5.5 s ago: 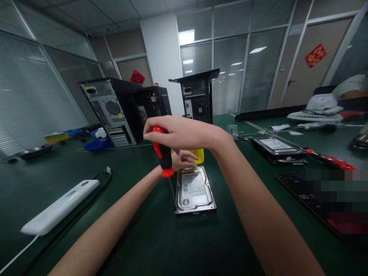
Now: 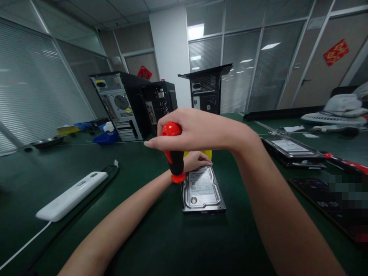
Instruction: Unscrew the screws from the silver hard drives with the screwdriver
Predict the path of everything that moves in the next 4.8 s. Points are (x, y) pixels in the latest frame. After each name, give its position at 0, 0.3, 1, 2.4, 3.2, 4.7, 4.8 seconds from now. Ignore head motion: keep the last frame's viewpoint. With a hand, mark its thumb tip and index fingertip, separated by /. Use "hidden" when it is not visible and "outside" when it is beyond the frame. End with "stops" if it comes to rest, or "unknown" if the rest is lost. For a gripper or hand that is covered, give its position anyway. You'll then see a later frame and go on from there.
red and black screwdriver: (177, 163) (176, 165) (230, 121) (215, 130) stops
right hand: (150, 146)/(169, 149) (155, 154)/(161, 152) (228, 94)/(231, 102) (202, 114)/(211, 117) (205, 116)/(211, 116) stops

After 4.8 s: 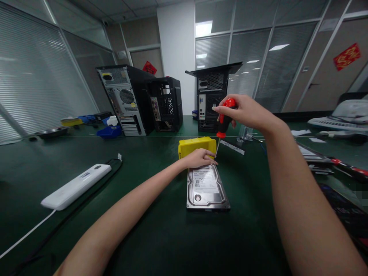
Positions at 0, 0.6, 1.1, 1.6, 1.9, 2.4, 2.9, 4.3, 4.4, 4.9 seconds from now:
right hand: (212, 112)/(218, 113) (210, 115)/(216, 114) (208, 118)/(215, 117) (209, 116)/(215, 116) (209, 118)/(215, 116) (208, 118)/(215, 117) (208, 120)/(214, 118) (221, 109)/(218, 115) (218, 109)/(218, 116) (213, 105)/(221, 117)

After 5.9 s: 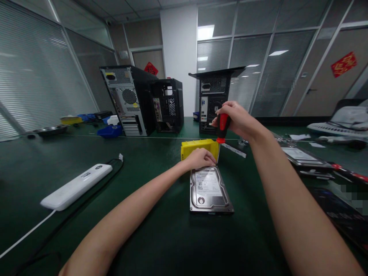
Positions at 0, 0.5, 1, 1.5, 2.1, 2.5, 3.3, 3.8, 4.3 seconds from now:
left hand: (214, 166)/(216, 164) (214, 165)/(216, 164) (214, 165)/(216, 162) (215, 154)/(219, 155) (218, 161)/(220, 164) (215, 166)/(218, 168) stops
right hand: (216, 112)/(222, 105) (220, 105)/(222, 109) (220, 102)/(217, 111) (215, 106)/(218, 112) (216, 111)/(217, 116) (219, 107)/(217, 114) (216, 114)/(217, 121) (225, 103)/(218, 115) (224, 105)/(216, 114)

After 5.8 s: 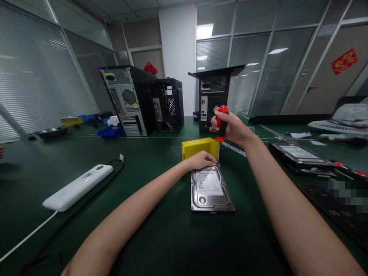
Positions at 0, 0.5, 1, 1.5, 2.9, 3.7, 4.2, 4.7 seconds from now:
right hand: (218, 112)/(215, 114) (219, 109)/(213, 112) (219, 109)/(214, 116) (217, 106)/(214, 120) (226, 107)/(213, 122) (230, 104)/(214, 121) (226, 105)/(215, 119) (230, 106)/(223, 121)

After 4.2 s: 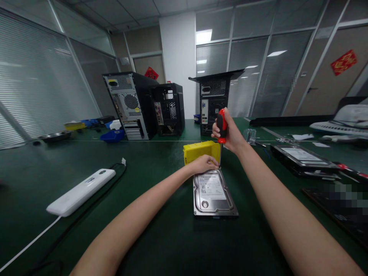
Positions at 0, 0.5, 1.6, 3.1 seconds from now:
right hand: (227, 109)/(217, 123) (230, 110)/(224, 125) (225, 111)/(217, 129) (224, 113)/(213, 124)

